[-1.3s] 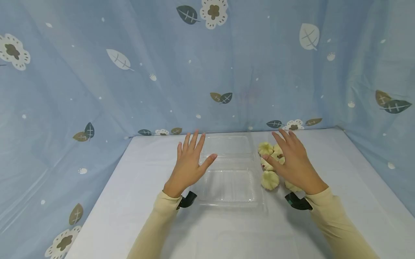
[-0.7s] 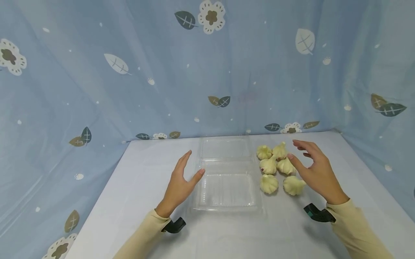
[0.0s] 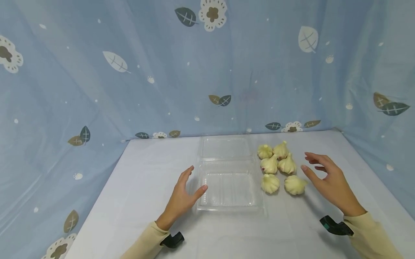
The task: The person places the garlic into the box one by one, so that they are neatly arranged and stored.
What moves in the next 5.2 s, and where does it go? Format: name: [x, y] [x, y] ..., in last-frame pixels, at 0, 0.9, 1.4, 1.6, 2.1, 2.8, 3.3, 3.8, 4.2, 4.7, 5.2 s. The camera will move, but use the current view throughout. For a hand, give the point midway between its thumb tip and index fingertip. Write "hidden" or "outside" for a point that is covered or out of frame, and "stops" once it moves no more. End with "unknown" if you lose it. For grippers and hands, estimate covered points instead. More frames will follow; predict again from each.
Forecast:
garlic bulb: [295, 185] [295, 185] [295, 185] [295, 185] [294, 185] [294, 186] [294, 185] [293, 183] [288, 181] [279, 176] [270, 171]
left hand: [199, 177] [201, 187] stops
right hand: [304, 161] [307, 177] [303, 183] [302, 185] [303, 186] [301, 184] [301, 183] [301, 180] [296, 177] [287, 171] [278, 165]

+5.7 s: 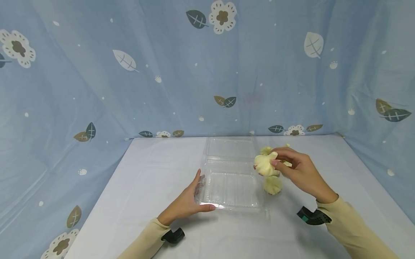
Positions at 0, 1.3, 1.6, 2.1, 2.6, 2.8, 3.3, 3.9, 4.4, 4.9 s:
garlic bulb: [265, 165] [236, 157] [228, 158] [221, 161] [217, 165] [215, 166] [213, 170] [213, 173] stops
right hand: [271, 160] [238, 153] [230, 155] [221, 157] [216, 161] [214, 162] [211, 168] [211, 171] stops

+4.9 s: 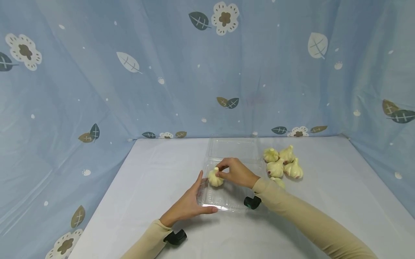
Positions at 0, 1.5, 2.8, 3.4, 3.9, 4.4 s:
right hand: [214, 175] [233, 151] [297, 138] [304, 148] [300, 157] [296, 164]

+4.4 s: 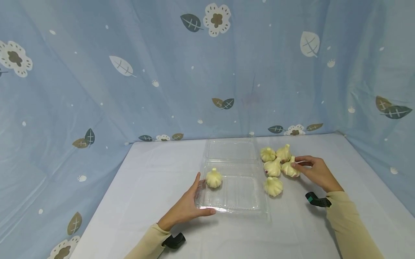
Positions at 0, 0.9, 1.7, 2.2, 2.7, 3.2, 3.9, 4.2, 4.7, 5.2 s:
garlic bulb: [290, 168] [291, 169] [292, 168] [292, 167] [292, 165] [291, 164] [287, 162] [281, 162] [274, 164] [267, 163]
right hand: [293, 162] [292, 163] [293, 162] [294, 161] [294, 159] [294, 158] [290, 156] [285, 156] [276, 158] [270, 157]

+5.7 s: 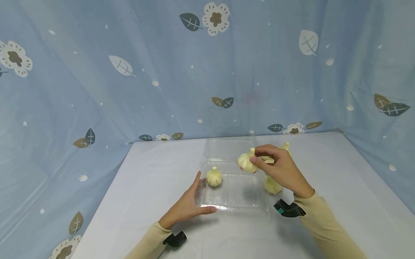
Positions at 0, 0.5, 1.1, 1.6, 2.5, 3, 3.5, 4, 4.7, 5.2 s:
garlic bulb: [248, 162] [237, 166] [224, 176] [218, 182] [212, 193] stops
right hand: [250, 157] [236, 162] [223, 173] [216, 180] [209, 192] [208, 194] [209, 195] [208, 196] [210, 191] [229, 169]

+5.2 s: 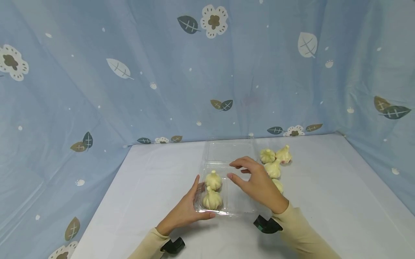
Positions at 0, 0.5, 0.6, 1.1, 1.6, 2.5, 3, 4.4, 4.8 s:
right hand: [227, 173] [266, 146] [275, 142] [306, 132] [309, 136] [294, 151] [289, 154] [286, 155] [290, 153]

